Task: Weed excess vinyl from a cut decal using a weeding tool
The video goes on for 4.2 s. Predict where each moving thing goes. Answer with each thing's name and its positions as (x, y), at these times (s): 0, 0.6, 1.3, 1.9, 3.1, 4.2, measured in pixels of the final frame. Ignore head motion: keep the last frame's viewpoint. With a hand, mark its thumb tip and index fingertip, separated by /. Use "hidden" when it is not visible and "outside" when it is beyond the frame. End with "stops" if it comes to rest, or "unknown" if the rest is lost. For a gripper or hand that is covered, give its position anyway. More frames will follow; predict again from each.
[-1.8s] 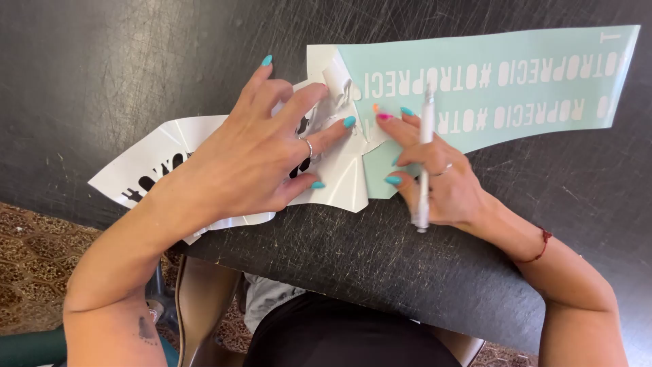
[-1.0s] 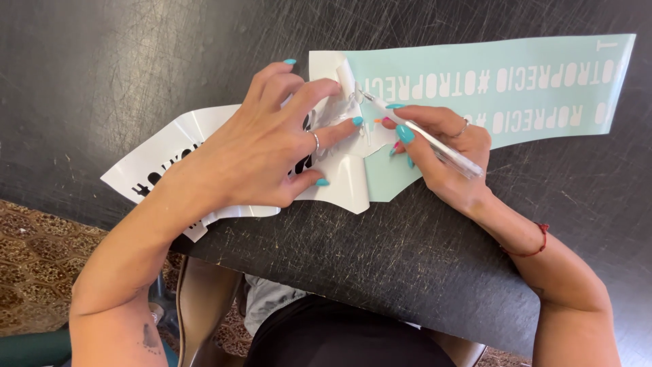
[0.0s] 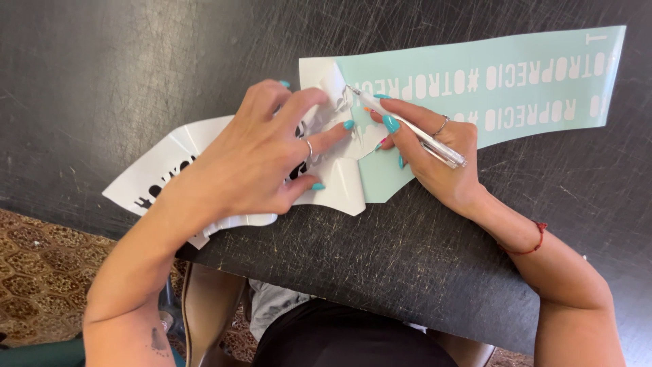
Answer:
white and clear weeding pen: (406, 126) (418, 127) (437, 133) (432, 136) (455, 124) (457, 117)
white excess vinyl strip: (248, 161) (258, 167) (258, 169) (256, 172) (257, 176) (249, 175)
left hand: (314, 179)/(341, 130) (322, 189)/(342, 131) (317, 188)/(339, 134) (314, 194)/(337, 137) (313, 195)/(335, 145) (242, 173)/(327, 144)
right hand: (400, 124)/(383, 109) (401, 127)/(394, 109) (401, 134)/(401, 130) (401, 139)/(397, 132) (423, 121)/(420, 118) (435, 114)/(413, 135)

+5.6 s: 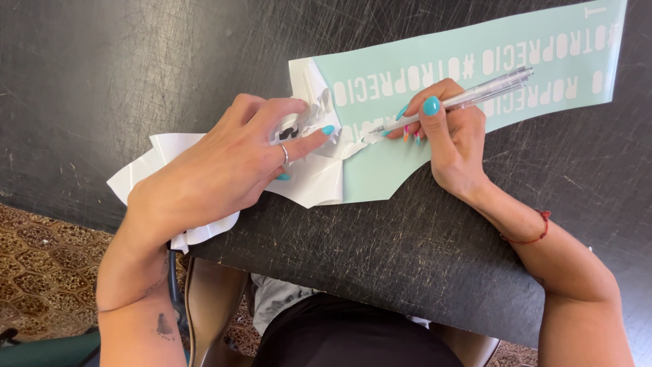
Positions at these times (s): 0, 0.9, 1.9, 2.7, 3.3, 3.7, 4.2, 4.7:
white and clear weeding pen: (454, 102) (450, 103) (458, 101) (446, 108) (449, 107) (448, 108) (449, 163) (395, 180)
white excess vinyl strip: (242, 163) (241, 164) (242, 163) (244, 162) (244, 163) (244, 162) (240, 165) (223, 167)
left hand: (264, 158)/(322, 135) (274, 164)/(323, 136) (274, 166)/(324, 136) (278, 168)/(324, 136) (280, 169)/(328, 135) (281, 175)/(318, 134) (280, 173)/(319, 135) (263, 182)/(301, 137)
right hand: (430, 101)/(398, 126) (426, 103)/(398, 130) (435, 98)/(404, 124) (418, 109)/(402, 127) (423, 109)/(403, 131) (419, 110)/(403, 125) (425, 146)/(396, 132) (378, 174)/(380, 173)

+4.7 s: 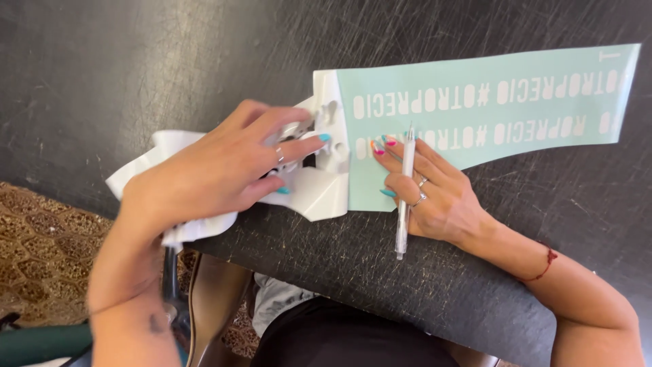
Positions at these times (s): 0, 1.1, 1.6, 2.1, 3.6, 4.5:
white and clear weeding pen: (405, 191) (167, 240) (175, 140) (574, 102) (491, 108) (483, 109)
white excess vinyl strip: (239, 168) (67, 356) (153, 188) (143, 157) stops
right hand: (389, 184)/(391, 183) (146, 248)/(152, 247) (146, 156)/(169, 147) (491, 105)/(505, 72) (433, 122)/(464, 113) (425, 128)/(454, 118)

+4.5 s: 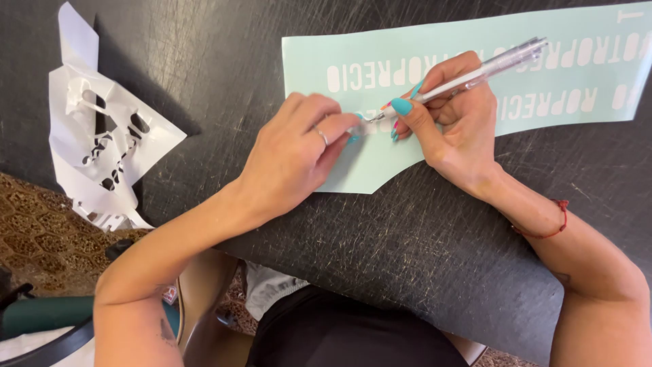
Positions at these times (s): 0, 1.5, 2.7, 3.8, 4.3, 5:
white and clear weeding pen: (461, 80) (468, 70) (414, 81) (435, 87) (431, 74) (429, 79)
left hand: (341, 137)/(354, 121) (295, 142)/(279, 128) (313, 154)/(321, 137) (304, 144)/(325, 122) (331, 160)/(340, 128) (343, 166)/(343, 122)
right hand: (397, 101)/(428, 91) (406, 90)/(433, 80) (357, 101)/(385, 92) (377, 106)/(404, 98) (373, 93)/(402, 82) (370, 99)/(398, 91)

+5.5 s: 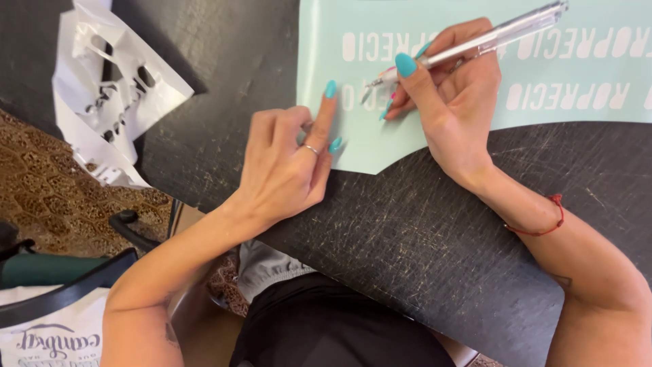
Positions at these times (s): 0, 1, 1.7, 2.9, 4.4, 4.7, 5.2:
white and clear weeding pen: (467, 47) (428, 63) (433, 56) (440, 51) outside outside outside
left hand: (329, 142)/(329, 97) (329, 133)/(330, 93) (318, 138)/(354, 111) (321, 137)/(359, 109) (349, 137)/(364, 89) (321, 86)/(339, 38) (324, 81)/(333, 51)
right hand: (400, 59)/(434, 54) (401, 62)/(409, 71) (395, 60)/(414, 61) (398, 59)/(422, 57) (385, 2)/outside outside outside

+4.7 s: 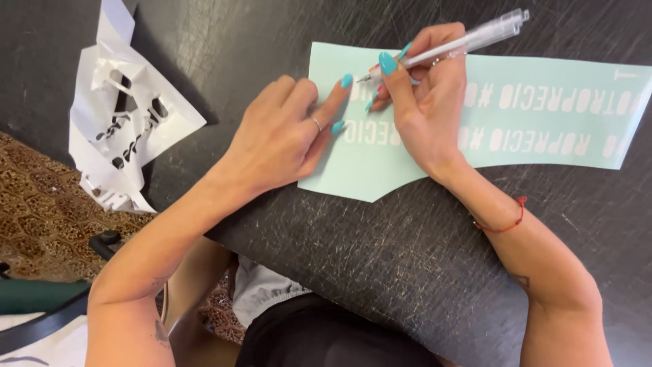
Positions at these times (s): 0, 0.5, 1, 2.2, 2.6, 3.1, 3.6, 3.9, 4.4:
white and clear weeding pen: (445, 48) (439, 45) (440, 51) (434, 51) (437, 50) (437, 52) (461, 48) (445, 51) (453, 86)
left hand: (326, 123)/(345, 83) (329, 119)/(338, 94) (323, 125)/(341, 101) (332, 124)/(341, 98) (323, 124)/(343, 108) (322, 127)/(342, 109) (322, 126)/(343, 111) (323, 128)/(344, 111) (330, 125)/(327, 92)
right hand: (386, 57)/(415, 55) (382, 56)/(412, 54) (389, 63)/(412, 60) (385, 74)/(407, 68) (384, 69)/(408, 67) (379, 63)/(408, 60) (399, 49)/(431, 51) (386, 54)/(416, 56) (400, 77)/(423, 77)

